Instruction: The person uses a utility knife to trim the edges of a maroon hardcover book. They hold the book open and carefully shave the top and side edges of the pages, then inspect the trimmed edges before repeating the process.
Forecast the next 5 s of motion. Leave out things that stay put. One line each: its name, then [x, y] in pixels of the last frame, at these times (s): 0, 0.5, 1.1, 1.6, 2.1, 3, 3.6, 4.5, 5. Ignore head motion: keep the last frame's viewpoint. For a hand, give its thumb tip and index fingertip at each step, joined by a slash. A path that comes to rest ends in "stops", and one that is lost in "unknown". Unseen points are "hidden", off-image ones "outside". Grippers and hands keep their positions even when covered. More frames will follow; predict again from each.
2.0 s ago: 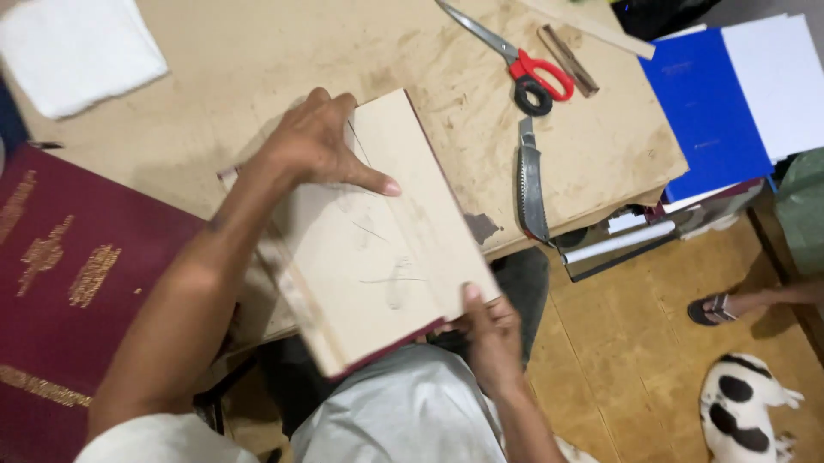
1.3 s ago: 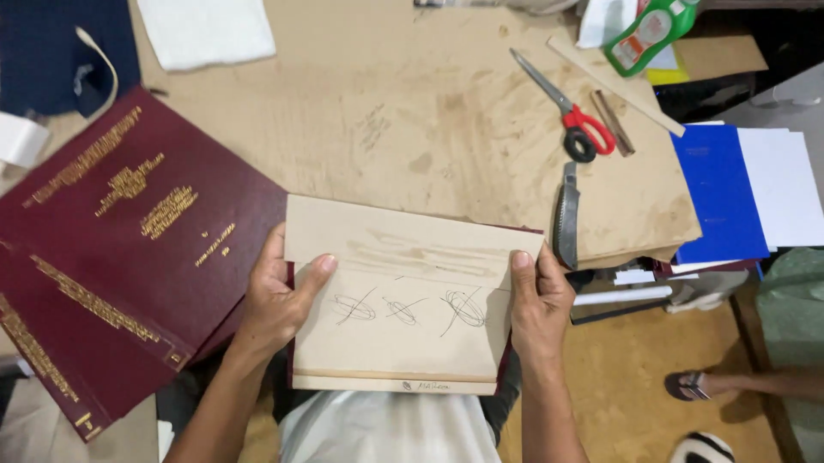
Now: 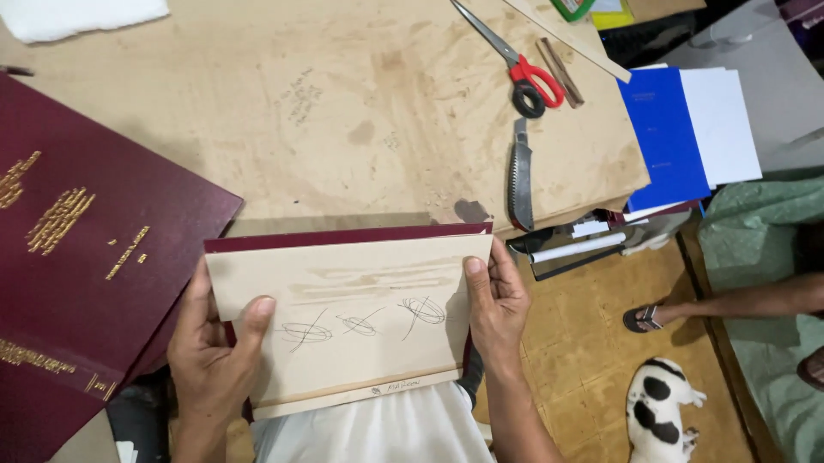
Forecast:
maroon hardcover book with scribbled beige page: [355, 322] [357, 317] [361, 308] [354, 308] [347, 312] [348, 309] [347, 306] [344, 322] [346, 322]
wide beige cardboard strip: [350, 277] [352, 271] [367, 262] [360, 266] [352, 267] [353, 266] [352, 264] [340, 270] [341, 271]
left hand: [264, 304]/[208, 252] [264, 298]/[209, 248] [261, 298]/[211, 246] [246, 311]/[194, 257] [234, 317]/[188, 261] [231, 316]/[184, 261] [247, 300]/[201, 253] [254, 301]/[196, 249] [257, 301]/[197, 248]
right hand: [472, 262]/[485, 231] [478, 257]/[497, 228] [477, 242]/[495, 221] [462, 238]/[483, 214] [458, 239]/[475, 214] [463, 240]/[483, 212] [473, 242]/[490, 219] [466, 256]/[484, 228] [468, 257]/[485, 230]

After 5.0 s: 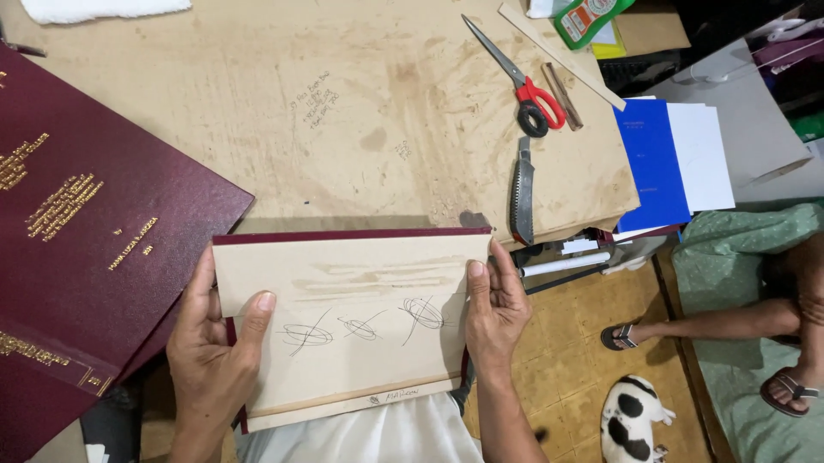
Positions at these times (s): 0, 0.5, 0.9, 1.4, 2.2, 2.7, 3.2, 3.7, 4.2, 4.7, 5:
maroon hardcover book with scribbled beige page: [355, 325] [357, 321] [358, 319] [357, 320] [358, 322] [356, 322] [369, 312] [363, 310] stops
wide beige cardboard strip: [353, 274] [357, 270] [357, 268] [356, 270] [358, 271] [356, 271] [376, 265] [372, 266] stops
left hand: [269, 300]/[210, 243] [272, 297]/[213, 239] [273, 297]/[213, 240] [273, 297]/[213, 240] [272, 299]/[215, 242] [271, 297]/[213, 243] [260, 298]/[216, 239] [255, 304]/[211, 248] [254, 307]/[205, 250] stops

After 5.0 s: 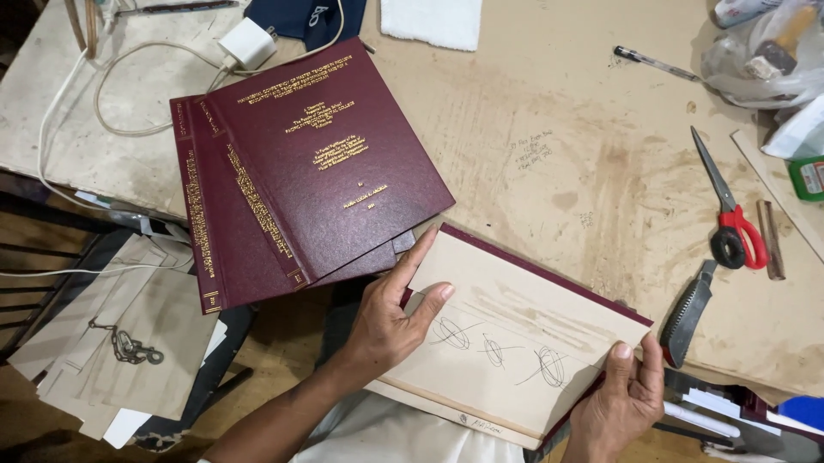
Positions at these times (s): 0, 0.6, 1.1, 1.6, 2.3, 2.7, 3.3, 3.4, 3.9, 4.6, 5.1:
wide beige cardboard strip: [529, 305] [531, 304] [531, 304] [529, 304] [522, 303] [510, 299] [515, 298] [515, 298] [512, 297] [530, 308] [521, 304]
left hand: [446, 289]/[433, 229] [446, 288]/[433, 228] [446, 286]/[433, 226] [444, 288]/[431, 228] [440, 280]/[423, 226] [444, 283]/[421, 224] [447, 284]/[427, 220] [447, 284]/[426, 220] [446, 284]/[425, 221] [441, 283]/[428, 224] [428, 281]/[414, 224]

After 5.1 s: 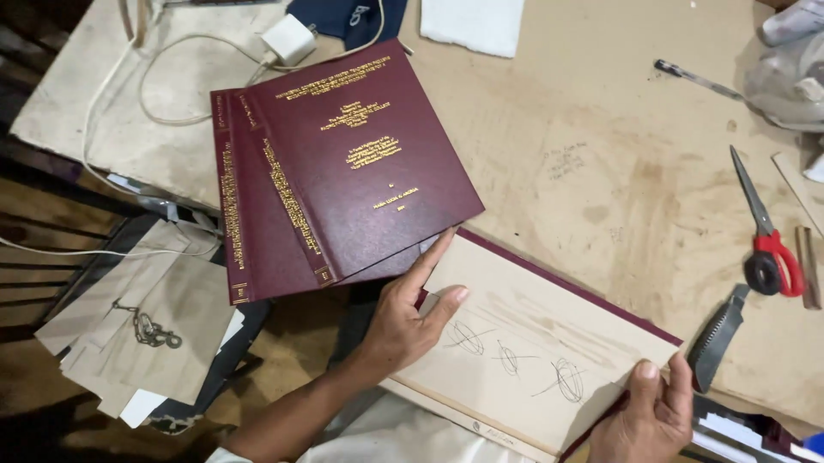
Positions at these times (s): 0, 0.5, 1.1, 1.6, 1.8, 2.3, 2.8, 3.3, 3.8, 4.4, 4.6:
wide beige cardboard strip: [551, 319] [550, 315] [549, 315] [541, 310] [541, 310] [542, 311] [531, 309] [534, 309] [533, 309] [538, 315] [541, 317]
right hand: [650, 365]/[675, 356] [648, 362]/[673, 354] [646, 363]/[675, 354] [635, 354]/[661, 344] [631, 352]/[657, 342] [632, 353]/[656, 341] [640, 366]/[660, 352] [643, 369]/[663, 356] [641, 369]/[662, 356] [655, 379]/[662, 357] [658, 386]/[661, 364]

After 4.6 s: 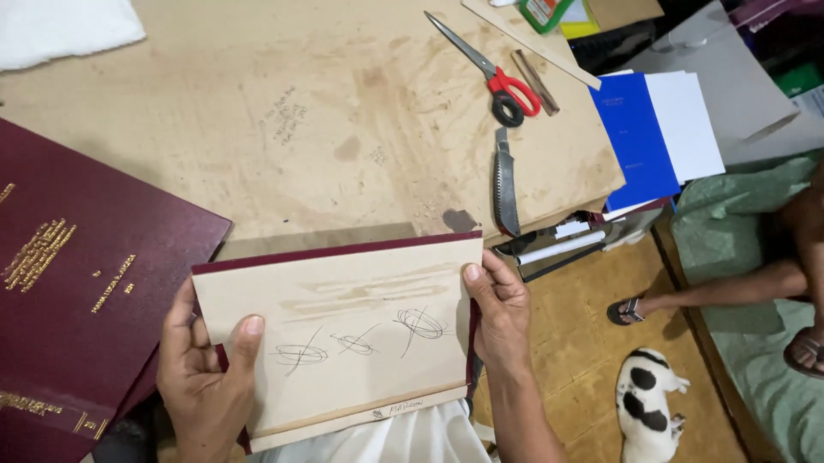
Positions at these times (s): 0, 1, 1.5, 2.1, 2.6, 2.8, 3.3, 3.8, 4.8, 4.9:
maroon hardcover book with scribbled beige page: [350, 338] [366, 267] [367, 216] [356, 187] [350, 194] [349, 196] [344, 191] stops
wide beige cardboard strip: [341, 289] [396, 219] [417, 192] [402, 168] stops
gray utility knife: [505, 185] [505, 185] [505, 185] [505, 185] [505, 185] [505, 185] [505, 185] [462, 145] [418, 113] [417, 110]
left hand: [255, 323]/[191, 278] [323, 187]/[307, 156] [379, 126]/[380, 108] [374, 106]/[369, 70] [359, 103]/[380, 94] [359, 123]/[374, 119] [419, 224]/[386, 124] [423, 223]/[392, 111] stops
right hand: [469, 270]/[467, 246] [495, 284]/[492, 286] [449, 275]/[457, 297] [431, 250]/[428, 280] [429, 249]/[425, 280] [428, 250]/[426, 280] [474, 249]/[472, 266] [461, 154]/[469, 116] [421, 115]/[418, 88] [419, 112]/[416, 84]

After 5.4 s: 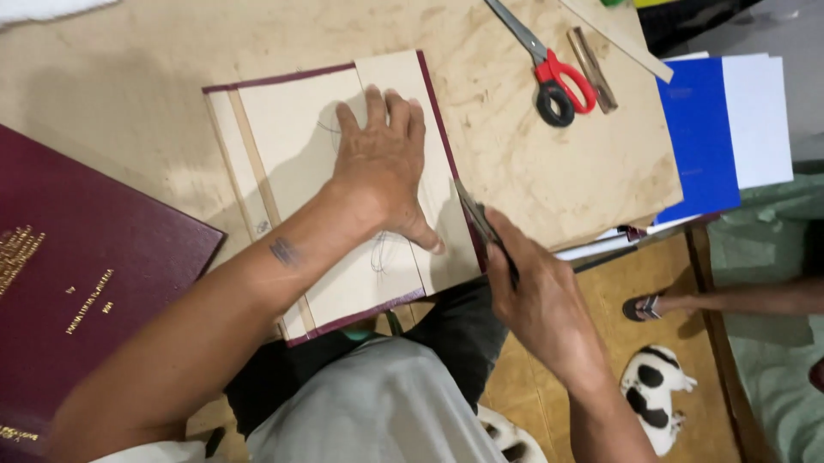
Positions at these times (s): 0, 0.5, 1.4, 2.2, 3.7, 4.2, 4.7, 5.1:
maroon hardcover book with scribbled beige page: [350, 193] [343, 191] [351, 196] [374, 199] [336, 337] [330, 331] stops
wide beige cardboard strip: [421, 172] [418, 170] [415, 168] [558, 154] stops
gray utility knife: [485, 231] [507, 314] [556, 321] [633, 283] [497, 275] [463, 262] [459, 258] [455, 258]
left hand: [434, 256]/[414, 115] [437, 259]/[417, 105] [435, 264]/[416, 111] [382, 167]/[308, 62] [227, 332]/[191, 298] [230, 309]/[196, 286] stops
right hand: [485, 247]/[486, 209] [510, 347]/[513, 295] [529, 341]/[546, 308] [591, 281]/[588, 276] [474, 294]/[490, 258] [462, 296]/[477, 255] [457, 286]/[471, 246] [455, 284]/[462, 241]

